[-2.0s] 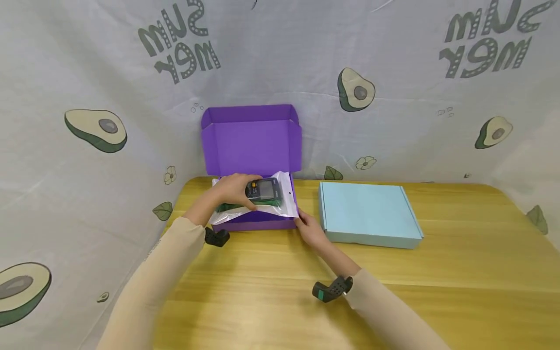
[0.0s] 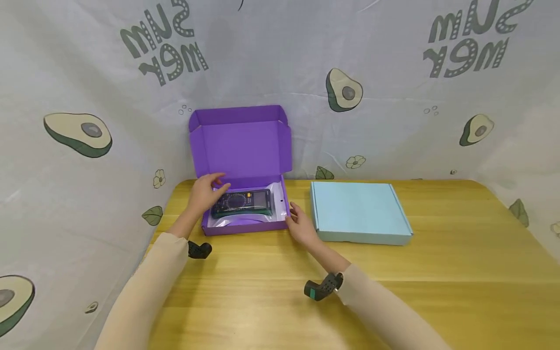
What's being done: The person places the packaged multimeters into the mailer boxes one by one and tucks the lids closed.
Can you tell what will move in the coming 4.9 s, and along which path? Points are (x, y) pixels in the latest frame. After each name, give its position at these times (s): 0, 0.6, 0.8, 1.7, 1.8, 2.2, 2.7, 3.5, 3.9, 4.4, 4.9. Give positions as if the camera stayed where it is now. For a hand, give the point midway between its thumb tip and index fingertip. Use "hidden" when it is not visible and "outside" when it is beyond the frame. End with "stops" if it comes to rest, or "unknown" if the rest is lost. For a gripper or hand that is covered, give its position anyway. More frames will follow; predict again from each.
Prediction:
purple mailer box: (242, 175) (243, 175) (243, 175) (243, 176) (242, 177) (242, 179) (242, 181) (244, 198) (244, 204) (245, 208) (246, 209)
left hand: (236, 180) (203, 162) (208, 162) (214, 168) (214, 168) (213, 169) (210, 170) (200, 176) (210, 198) (212, 211) (213, 219)
right hand: (298, 210) (296, 166) (293, 162) (283, 178) (283, 178) (283, 180) (291, 177) (305, 179) (297, 192) (294, 208) (299, 214)

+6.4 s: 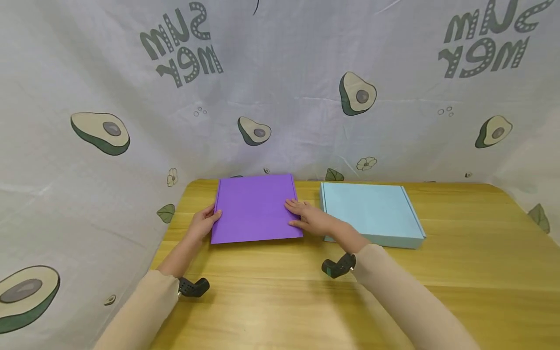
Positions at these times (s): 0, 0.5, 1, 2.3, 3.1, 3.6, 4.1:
left hand: (227, 209) (227, 209) (227, 208) (227, 208) (227, 208) (233, 221) (233, 218)
right hand: (297, 215) (299, 215) (301, 216) (302, 216) (303, 202) stops

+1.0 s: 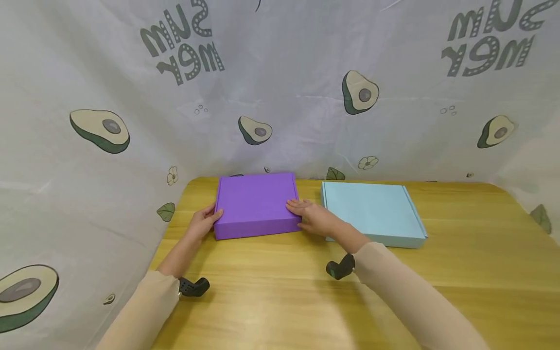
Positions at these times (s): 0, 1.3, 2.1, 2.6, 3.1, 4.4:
left hand: (228, 208) (228, 207) (228, 208) (234, 220) (234, 217) (231, 216)
right hand: (302, 216) (303, 215) (304, 201) stops

